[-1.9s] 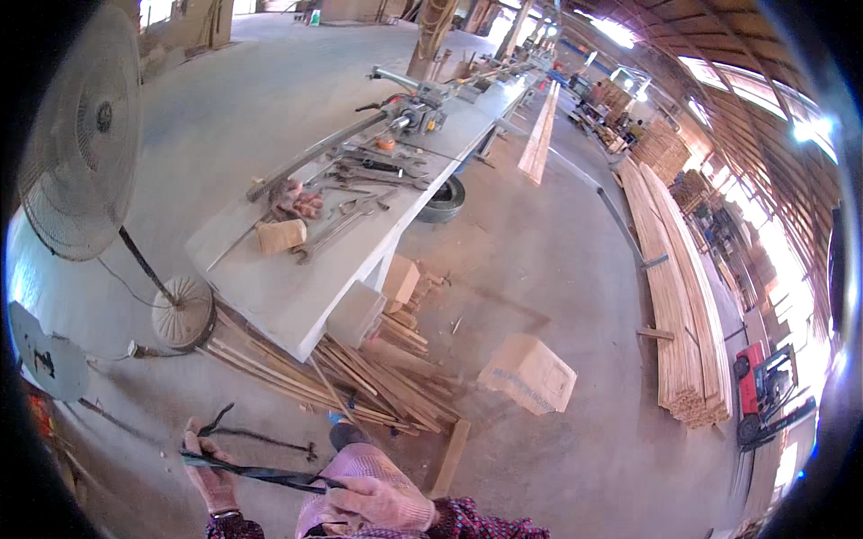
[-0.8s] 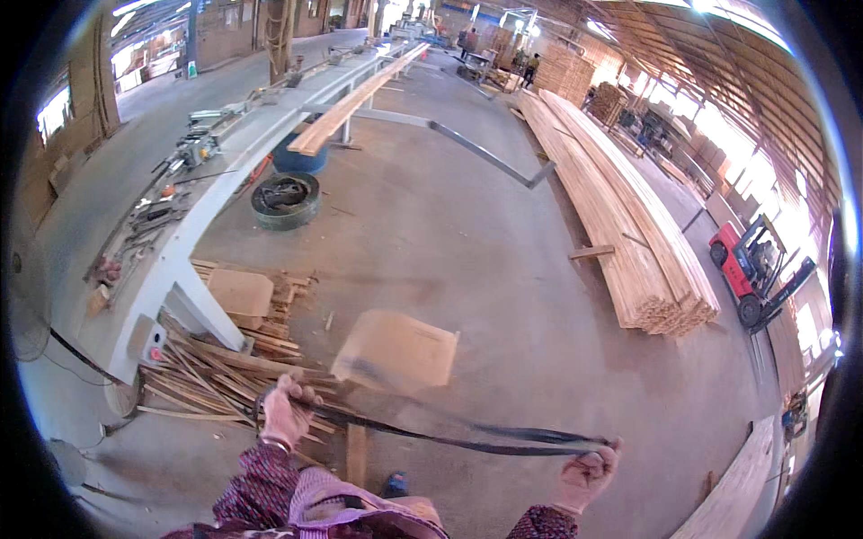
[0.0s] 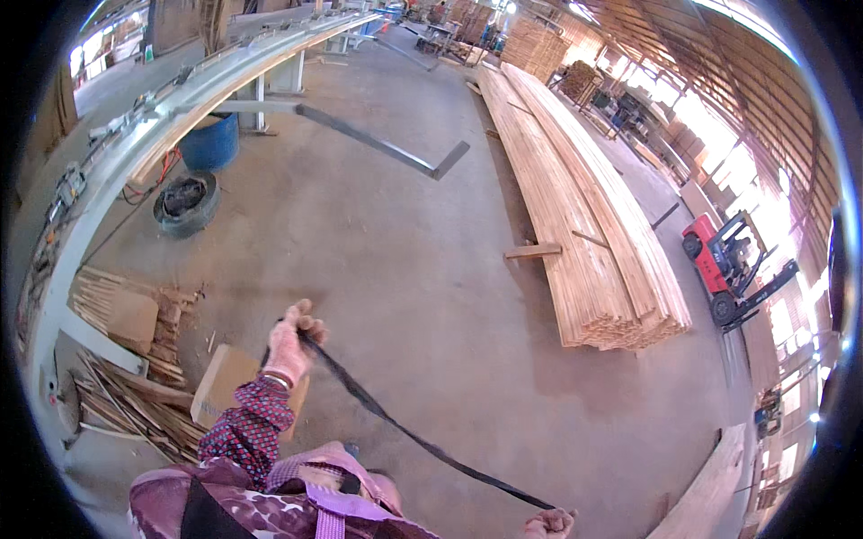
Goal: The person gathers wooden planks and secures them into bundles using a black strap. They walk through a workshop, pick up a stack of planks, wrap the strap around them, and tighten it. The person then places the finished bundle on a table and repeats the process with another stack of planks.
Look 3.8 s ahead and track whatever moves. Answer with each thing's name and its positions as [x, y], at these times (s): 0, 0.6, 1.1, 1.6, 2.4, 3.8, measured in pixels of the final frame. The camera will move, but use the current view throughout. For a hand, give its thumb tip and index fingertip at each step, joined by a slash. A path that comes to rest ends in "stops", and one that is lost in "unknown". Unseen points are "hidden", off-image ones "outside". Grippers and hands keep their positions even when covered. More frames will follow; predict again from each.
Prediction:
black strap: [402, 429] [475, 272] [495, 177] [493, 144] [487, 101] [467, 70]
left hand: [293, 304]/[304, 304] [398, 194]/[402, 197] [435, 129]/[437, 130] [451, 105]/[450, 108] [453, 74]/[453, 76] [446, 53]/[446, 56]
right hand: [567, 509]/[572, 520] [597, 345]/[596, 339] [588, 235]/[585, 237] [568, 192]/[564, 193] [545, 136]/[542, 136] [507, 91]/[506, 90]

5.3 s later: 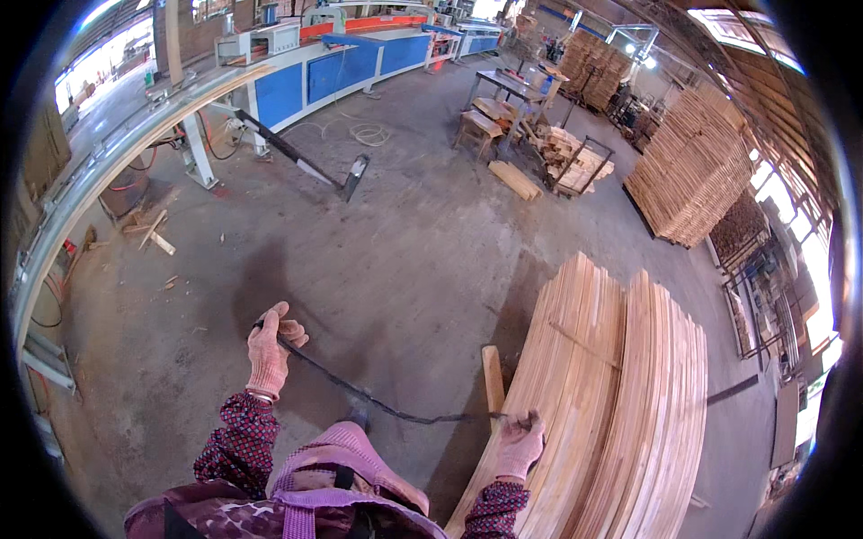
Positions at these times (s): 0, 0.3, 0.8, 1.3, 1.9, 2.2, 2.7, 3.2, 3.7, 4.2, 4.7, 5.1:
black strap: [378, 403] [427, 304] [483, 208] [501, 155] [516, 129] [512, 134] [516, 143] [524, 145] [527, 143] [521, 133] [511, 145] [500, 202]
left hand: [272, 310]/[284, 307] [344, 236]/[354, 236] [424, 154]/[428, 159] [431, 127]/[433, 132] [455, 103]/[454, 108] [449, 106]/[448, 110] [456, 120]/[455, 124] [464, 119]/[463, 124] [478, 125]/[478, 128] [471, 123]/[473, 125] [501, 161]/[504, 164] [495, 184]/[495, 186]
right hand: [543, 416]/[533, 412] [554, 357]/[545, 354] [576, 302]/[571, 302] [569, 193]/[564, 194] [584, 188]/[580, 188] [576, 188]/[572, 187] [569, 184]/[567, 184] [580, 190]/[576, 192] [566, 178]/[562, 181] [559, 159]/[557, 160] [548, 162]/[545, 164] [581, 219]/[580, 225]

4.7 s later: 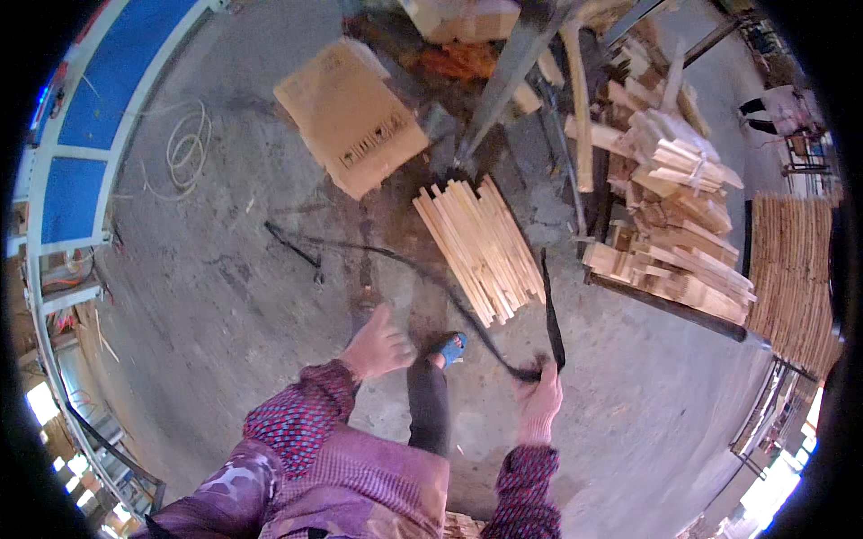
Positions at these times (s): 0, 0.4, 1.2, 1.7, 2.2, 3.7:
black strap: [425, 274] [454, 268] [444, 276] [382, 242] stops
bundle of short wooden planks: [480, 249] [480, 249] [480, 249] [480, 249] [472, 244] [430, 270]
left hand: [387, 316]/[394, 327] [418, 275]/[420, 279] [403, 247]/[402, 240] [419, 282]/[420, 249] [469, 267]/[444, 253] [409, 261]/[407, 233]
right hand: [548, 360]/[538, 356] [569, 427]/[566, 424] [508, 341]/[513, 337] [520, 313]/[541, 295] [522, 235]/[531, 227] [444, 308]/[445, 314]

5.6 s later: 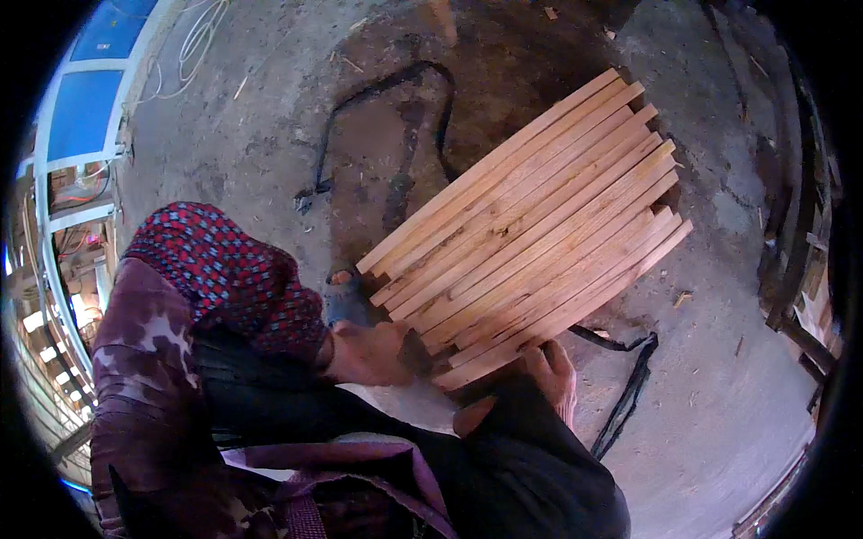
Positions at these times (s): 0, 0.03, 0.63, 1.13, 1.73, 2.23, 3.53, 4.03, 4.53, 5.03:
black strap: [444, 155] [444, 155] [444, 155] [444, 155] [444, 155] [444, 155] [444, 155] [444, 155] [528, 262] [476, 141]
bundle of short wooden planks: [529, 236] [525, 235] [524, 236] [527, 230] [547, 219] [512, 190] [522, 187] [510, 192] [504, 192] [483, 215]
left hand: [422, 375]/[419, 335] [422, 376]/[418, 340] [413, 394]/[422, 354] [552, 314]/[527, 271] [536, 311]/[544, 236] [465, 224]/[455, 154] [480, 261]/[492, 149] [478, 274]/[491, 159] [495, 270]/[504, 167] [520, 173]/[524, 164]
right hand: [536, 351]/[533, 346] [533, 342]/[529, 338] [547, 334]/[542, 338] [564, 312]/[554, 318] [555, 302]/[555, 307] [486, 252]/[516, 247] [506, 241]/[527, 233] [599, 313]/[595, 337] [669, 280]/[651, 274] [214, 71]/[235, 57]

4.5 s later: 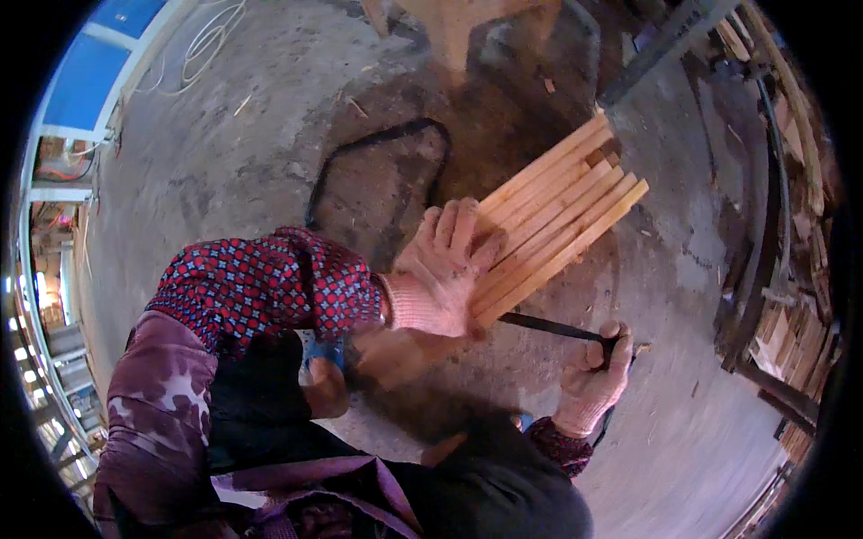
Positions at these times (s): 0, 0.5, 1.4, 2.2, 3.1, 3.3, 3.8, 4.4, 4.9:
black strap: [519, 321] [478, 205] [454, 225] [472, 215] [474, 322] [458, 360] [434, 399] [456, 388] [437, 440]
bundle of short wooden planks: [499, 256] [490, 280] [494, 255] [505, 265] [503, 276] [530, 277] [470, 247] [501, 273] [426, 233]
left hand: [480, 323]/[499, 232] [522, 245]/[522, 235] [477, 234]/[471, 235] [469, 235]/[470, 226] [454, 265]/[469, 239] [463, 289]/[487, 256] [448, 303]/[471, 275] [434, 307]/[456, 278] [438, 313]/[460, 283]
right hand: [633, 337]/[618, 332] [262, 88]/[281, 78] [453, 158]/[463, 159] [518, 237]/[506, 251] [535, 314]/[522, 293] [545, 333]/[529, 308] [590, 360]/[556, 319] [576, 376]/[581, 339] [551, 268]/[540, 276]

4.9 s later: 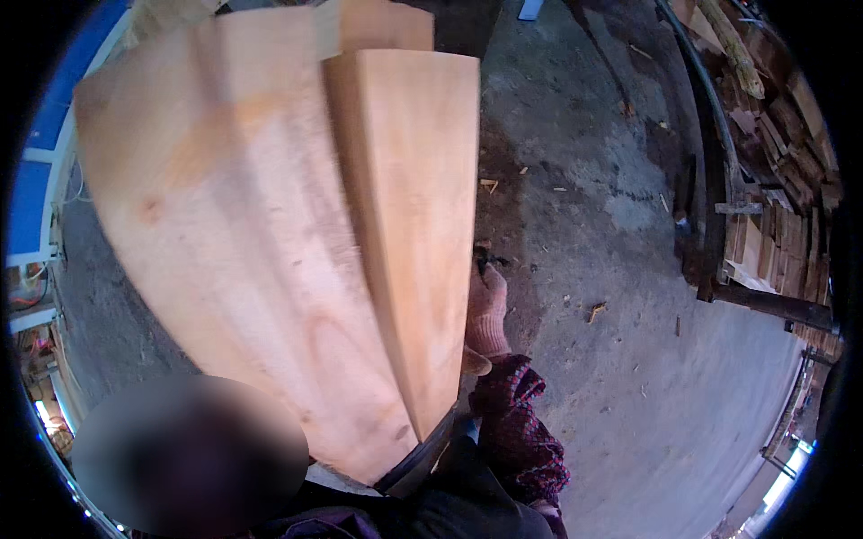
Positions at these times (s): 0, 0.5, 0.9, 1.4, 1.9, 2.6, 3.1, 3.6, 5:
black strap: [411, 461] [367, 454] [370, 447] [398, 428] [422, 325] [419, 315] [422, 327] [469, 337] [461, 235]
bundle of short wooden planks: [324, 269] [411, 267] [413, 285] [440, 304] [432, 292] [417, 288] [415, 302] [451, 296] [482, 297]
left hand: [358, 344]/[372, 308] [364, 349]/[379, 313] [365, 360]/[379, 322] [383, 369]/[404, 333] [360, 239]/[368, 245] [343, 248]/[358, 269] [332, 210]/[325, 269] [436, 238]/[431, 296] [455, 271]/[495, 247]
right hand: [465, 260]/[458, 271] [504, 307]/[484, 311] [507, 294]/[483, 293] [526, 329]/[501, 320] [555, 332]/[529, 335] [595, 386]/[612, 401] [585, 345]/[578, 372] [584, 308]/[550, 322] [481, 238]/[456, 251]

